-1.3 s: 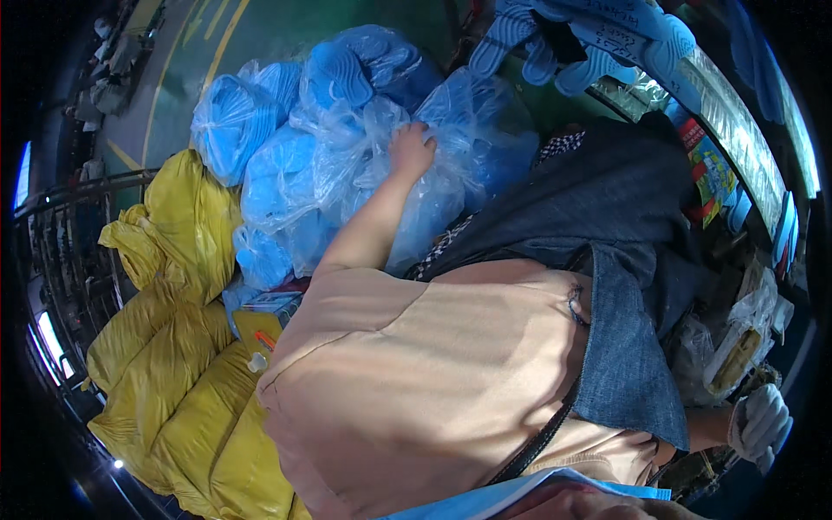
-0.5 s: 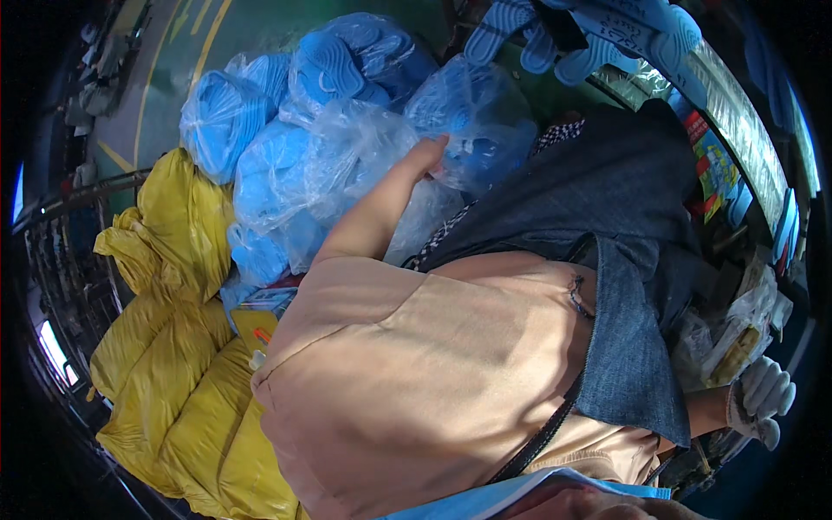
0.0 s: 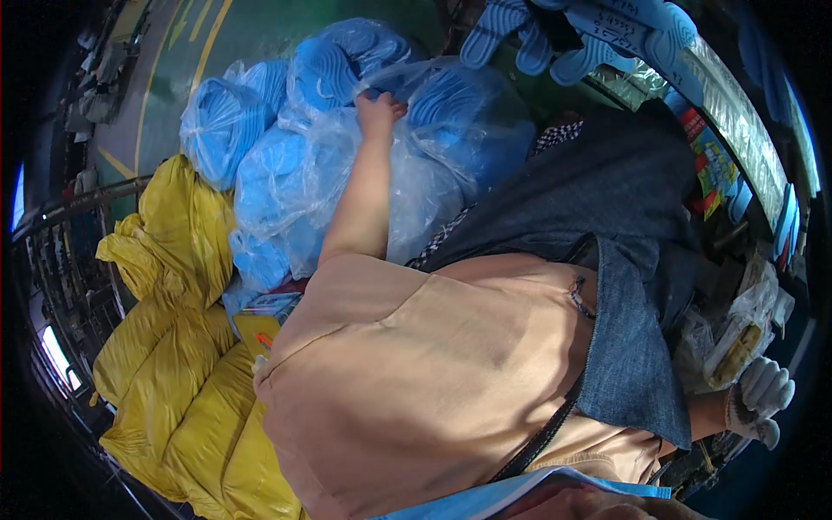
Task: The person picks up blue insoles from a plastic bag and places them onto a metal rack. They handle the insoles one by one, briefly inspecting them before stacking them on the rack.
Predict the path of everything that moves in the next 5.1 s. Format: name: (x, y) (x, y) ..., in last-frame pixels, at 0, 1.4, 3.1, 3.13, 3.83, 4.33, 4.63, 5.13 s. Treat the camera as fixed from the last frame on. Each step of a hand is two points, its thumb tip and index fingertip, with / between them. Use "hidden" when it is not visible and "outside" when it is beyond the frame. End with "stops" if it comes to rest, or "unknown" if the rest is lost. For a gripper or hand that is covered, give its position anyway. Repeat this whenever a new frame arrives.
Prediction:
clear plastic bag of blue insoles: (465, 127) (505, 123) stops
stack of blue insoles: (445, 101) (458, 93) (464, 98) (463, 98) (482, 88) (798, 298) (772, 342) (760, 366)
left hand: (394, 96)/(373, 91) (464, 126)/(427, 97) (454, 129)/(431, 102) (453, 127)/(429, 101) (453, 93)/(458, 64) unknown

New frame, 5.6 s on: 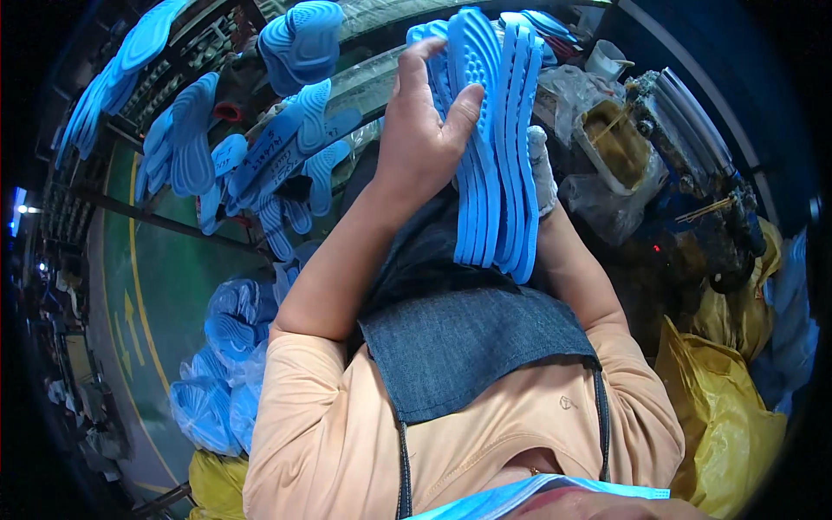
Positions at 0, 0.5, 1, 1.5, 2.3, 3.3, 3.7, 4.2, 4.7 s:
stack of blue insoles: (494, 143) (464, 130) (466, 61) (444, 50) stops
stack of blue insoles: hidden hidden hidden (322, 277) (329, 274) (321, 287) (238, 271) (268, 202) (289, 187)
left hand: (488, 95)/(438, 44) (459, 89)/(430, 73) (281, 277)/(285, 268) (316, 301)/(318, 300) (340, 281)/(328, 291) (339, 287)/(318, 286) (240, 293)/(242, 268) (246, 239)/(264, 186) (297, 196)/(313, 152)
right hand: (537, 132)/(471, 112) (484, 121)/(469, 117) (470, 30)/(472, 37) (500, 35)/(501, 28) (507, 89)/(505, 83) (497, 125)/(491, 120) (464, 130)/(454, 124) (353, 218)/(347, 185) (561, 58)/(521, 21)

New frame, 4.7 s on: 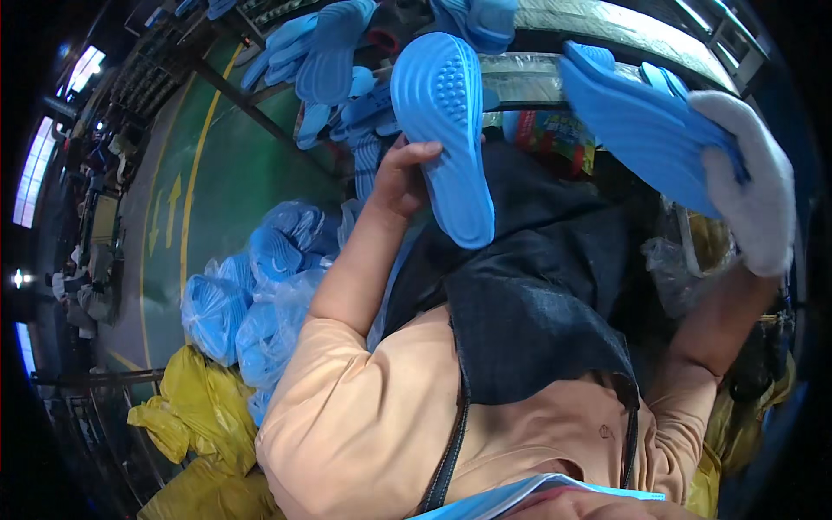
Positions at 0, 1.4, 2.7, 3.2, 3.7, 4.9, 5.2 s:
stack of blue insoles: (445, 136) (569, 158) (565, 160) (581, 181) (527, 98) (540, 78) (540, 78)
blue insole: hidden hidden hidden hidden hidden (584, 132) (721, 225)
left hand: (438, 148)/(459, 115) (527, 119)/(578, 127) (525, 124)/(578, 130) (572, 141)/(590, 153) (520, 55)/(525, 61) (580, 111)/(606, 106) (710, 180)/(740, 204)
right hand: (711, 142)/(696, 99) (616, 141)/(620, 117) (627, 148)/(616, 98) (608, 155)/(637, 129) (595, 114)/(612, 98) (707, 189)/(717, 163) unknown

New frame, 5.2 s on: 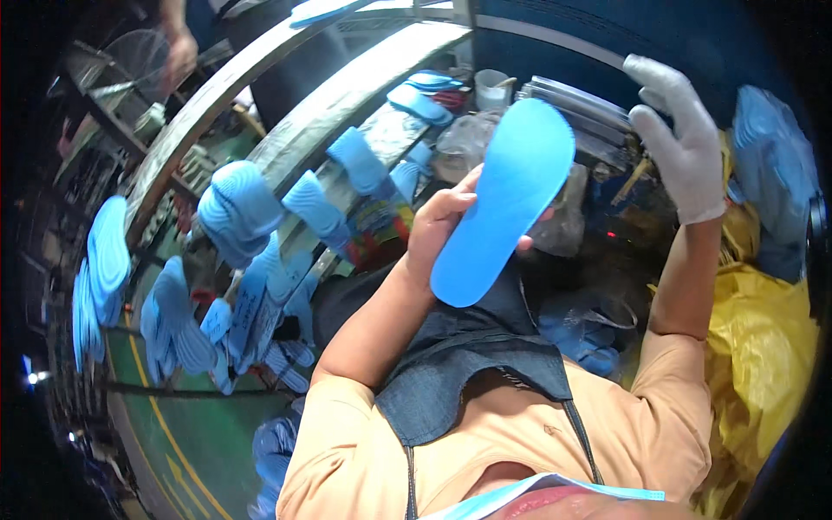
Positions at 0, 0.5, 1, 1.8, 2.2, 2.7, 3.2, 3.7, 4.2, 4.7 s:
blue insole: (507, 201) (569, 161) (604, 113) outside outside hidden hidden hidden hidden hidden
blue insole: hidden hidden hidden hidden hidden (394, 166) (555, 172) (595, 132) outside outside
left hand: (457, 190)/(515, 154) (507, 162)/(525, 171) (387, 158)/(356, 149) (394, 168)/(360, 158) (385, 170)/(360, 159) (373, 162)/(390, 134) (530, 166)/(561, 161) (375, 181)/(357, 172) (344, 206)/(319, 203) (340, 200)/(306, 191)
right hand: (637, 112)/(631, 70) (609, 69)/(598, 61) (605, 85)/(601, 84) outside outside outside (587, 58)/(589, 40) (585, 96)/(582, 100) outside outside

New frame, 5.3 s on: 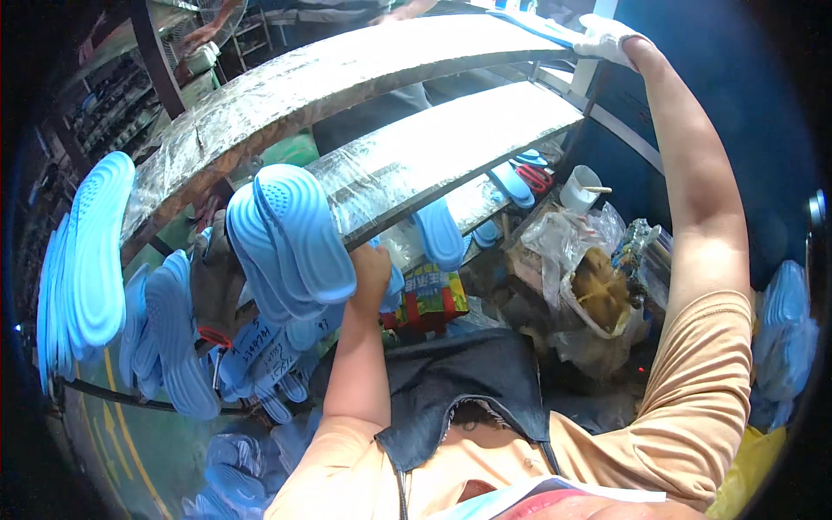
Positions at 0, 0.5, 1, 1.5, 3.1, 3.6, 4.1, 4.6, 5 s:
blue insole: hidden (536, 313) (635, 308) (665, 272) (509, 28) hidden hidden hidden hidden
blue insole: hidden hidden hidden hidden hidden (607, 324) (645, 285) (678, 216) (538, 45)
left hand: (377, 249)/(353, 229) (524, 303)/(552, 277) (611, 298)/(618, 308) (467, 225)/(429, 202) (443, 236)/(434, 200) (604, 372)/(627, 297) (556, 285)/(547, 275) (382, 230)/(357, 214) (385, 240)/(361, 224)
right hand: (578, 48)/(580, 25) (689, 168)/(686, 133) (694, 233)/(689, 222) (680, 245)/(674, 239) (558, 21)/(558, 1) (707, 214)/(703, 192) (676, 215)/(668, 210) (682, 201)/(676, 198) (569, 2)/(549, 2)

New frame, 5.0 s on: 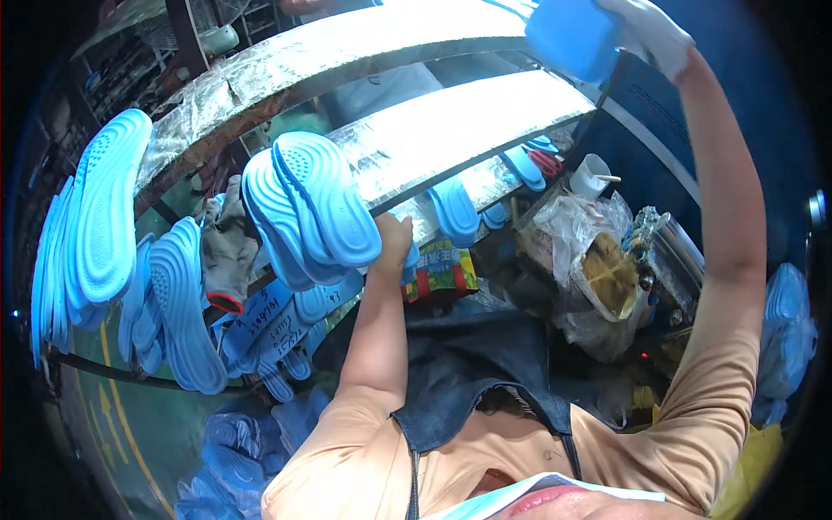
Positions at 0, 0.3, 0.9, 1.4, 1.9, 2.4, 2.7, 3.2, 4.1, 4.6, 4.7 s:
blue insole: (572, 36) (497, 11) (499, 12) hidden hidden hidden hidden hidden hidden hidden hidden
blue insole: hidden hidden hidden (562, 291) (642, 292) (676, 262) (685, 183) (417, 19) (459, 33) stops
blue insole: hidden hidden hidden hidden hidden hidden hidden hidden (517, 207) (636, 303) (638, 295)
left hand: (403, 214)/(379, 197) (402, 216)/(379, 198) (390, 213)/(368, 195) (562, 285)/(592, 259) (606, 278)/(609, 285) (487, 198)/(452, 175) (480, 206)/(446, 181) (480, 208)/(449, 184) (497, 224)/(505, 192) (631, 305)/(643, 293) (631, 290)/(635, 294)
right hand: (602, 1)/outside outside (555, 61)/(538, 5) (698, 177)/(698, 132) (700, 227)/(696, 223) (690, 238)/(685, 236) (702, 154)/(696, 153) outside (671, 105)/(660, 89) (702, 214)/(698, 196) (691, 215)/(687, 204)

